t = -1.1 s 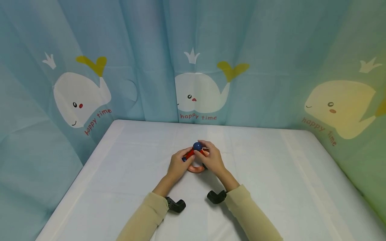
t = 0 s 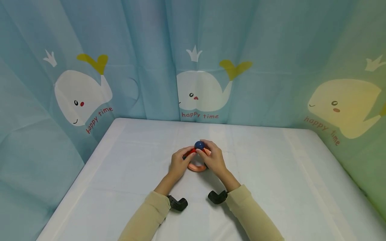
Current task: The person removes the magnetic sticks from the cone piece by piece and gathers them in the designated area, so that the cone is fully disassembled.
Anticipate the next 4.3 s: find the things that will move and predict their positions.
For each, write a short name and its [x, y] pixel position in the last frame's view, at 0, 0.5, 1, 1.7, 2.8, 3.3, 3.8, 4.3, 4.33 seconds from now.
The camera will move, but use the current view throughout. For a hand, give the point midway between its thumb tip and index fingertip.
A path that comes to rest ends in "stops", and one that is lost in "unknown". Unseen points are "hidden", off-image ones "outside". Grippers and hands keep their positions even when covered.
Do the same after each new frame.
red magnetic stick: [204, 152] [205, 157] [203, 160] [203, 160] [200, 162] [197, 163] [194, 160] [190, 158] [190, 158]
blue magnetic ball: hidden [207, 165] [204, 169] [203, 170] [198, 172] [193, 173] [190, 172] [187, 169] [187, 168]
blue magnetic ball: [185, 158] hidden hidden hidden hidden [185, 151] [186, 150] [188, 147] [188, 147]
blue magnetic ball: hidden [197, 146] hidden hidden [207, 152] [209, 156] hidden hidden hidden
pink curved magnetic stick: hidden hidden hidden [208, 162] [206, 168] [204, 171] [202, 170] stops
left hand: [203, 151] [202, 151] [197, 149] [206, 154] [210, 159] [207, 160] [203, 158] [200, 156] [200, 156]

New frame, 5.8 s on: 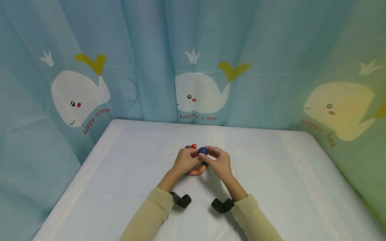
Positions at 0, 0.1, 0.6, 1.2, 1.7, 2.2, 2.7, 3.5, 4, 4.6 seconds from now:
blue magnetic ball: [203, 151] [203, 151] [212, 144] [220, 145] [219, 147] [219, 147] [218, 148] stops
left hand: [211, 157] [211, 157] [213, 157] [203, 155] [194, 164] [193, 168] stops
right hand: [209, 152] [210, 151] [219, 144] [226, 144] [226, 146] [226, 146] [229, 146] [198, 165] [191, 162] [193, 160]

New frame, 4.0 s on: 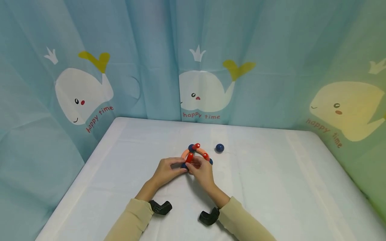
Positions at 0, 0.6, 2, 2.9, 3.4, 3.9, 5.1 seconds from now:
red magnetic stick: [189, 159] [191, 157] [223, 160] [221, 163] stops
right hand: [195, 161] [196, 159] [228, 165] [228, 168] [229, 169] [232, 166] [212, 171]

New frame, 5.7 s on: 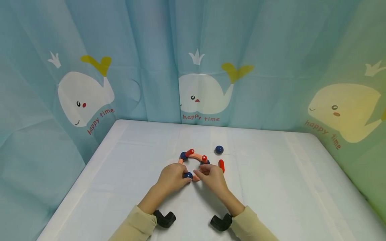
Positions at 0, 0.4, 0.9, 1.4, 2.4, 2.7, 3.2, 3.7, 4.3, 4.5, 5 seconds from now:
red magnetic stick: [189, 153] [189, 153] [189, 154] [186, 154] [185, 155] [187, 152] [186, 157] [207, 162] [229, 162] [230, 163] [228, 165]
pink curved magnetic stick: [180, 163] [180, 170] [181, 172] stops
left hand: [196, 178] [189, 155] [193, 156] [190, 158] [189, 158] [190, 158] [186, 157] stops
right hand: [204, 170] [198, 167] [198, 166] [191, 160] [190, 156] [191, 155] [191, 158] [211, 164] [235, 165] [237, 166] [236, 169]

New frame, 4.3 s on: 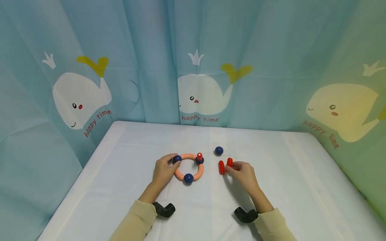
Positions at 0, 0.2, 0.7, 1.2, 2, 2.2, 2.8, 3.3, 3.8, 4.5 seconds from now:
red magnetic stick: [200, 157] [200, 157] [200, 157] [200, 157] [200, 157] [200, 157] [199, 156] [203, 158] [210, 154] [233, 158]
left hand: [186, 158] [186, 158] [186, 158] [186, 158] [204, 157] [207, 158] [207, 161] stops
right hand: [236, 166] [237, 167] [236, 170] [236, 169] [227, 159] [216, 160] [205, 157] [209, 158] [215, 155] [239, 159]

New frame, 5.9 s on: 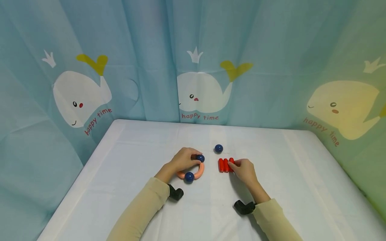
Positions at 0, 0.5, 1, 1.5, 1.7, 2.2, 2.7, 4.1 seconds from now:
blue magnetic ball: [189, 177] [189, 177] [189, 177] [190, 178] [189, 177] [189, 179] [186, 180] [181, 181]
pink curved magnetic stick: [180, 175] [180, 175] [179, 169] [177, 164] [176, 164] [176, 164] [176, 164] [175, 176]
left hand: [209, 158] [207, 159] [199, 176] [201, 179] [201, 180] [200, 180] [195, 181] [211, 163]
right hand: [238, 165] [239, 162] [229, 161] [204, 175] [201, 176] [201, 179] [203, 180] [211, 170]

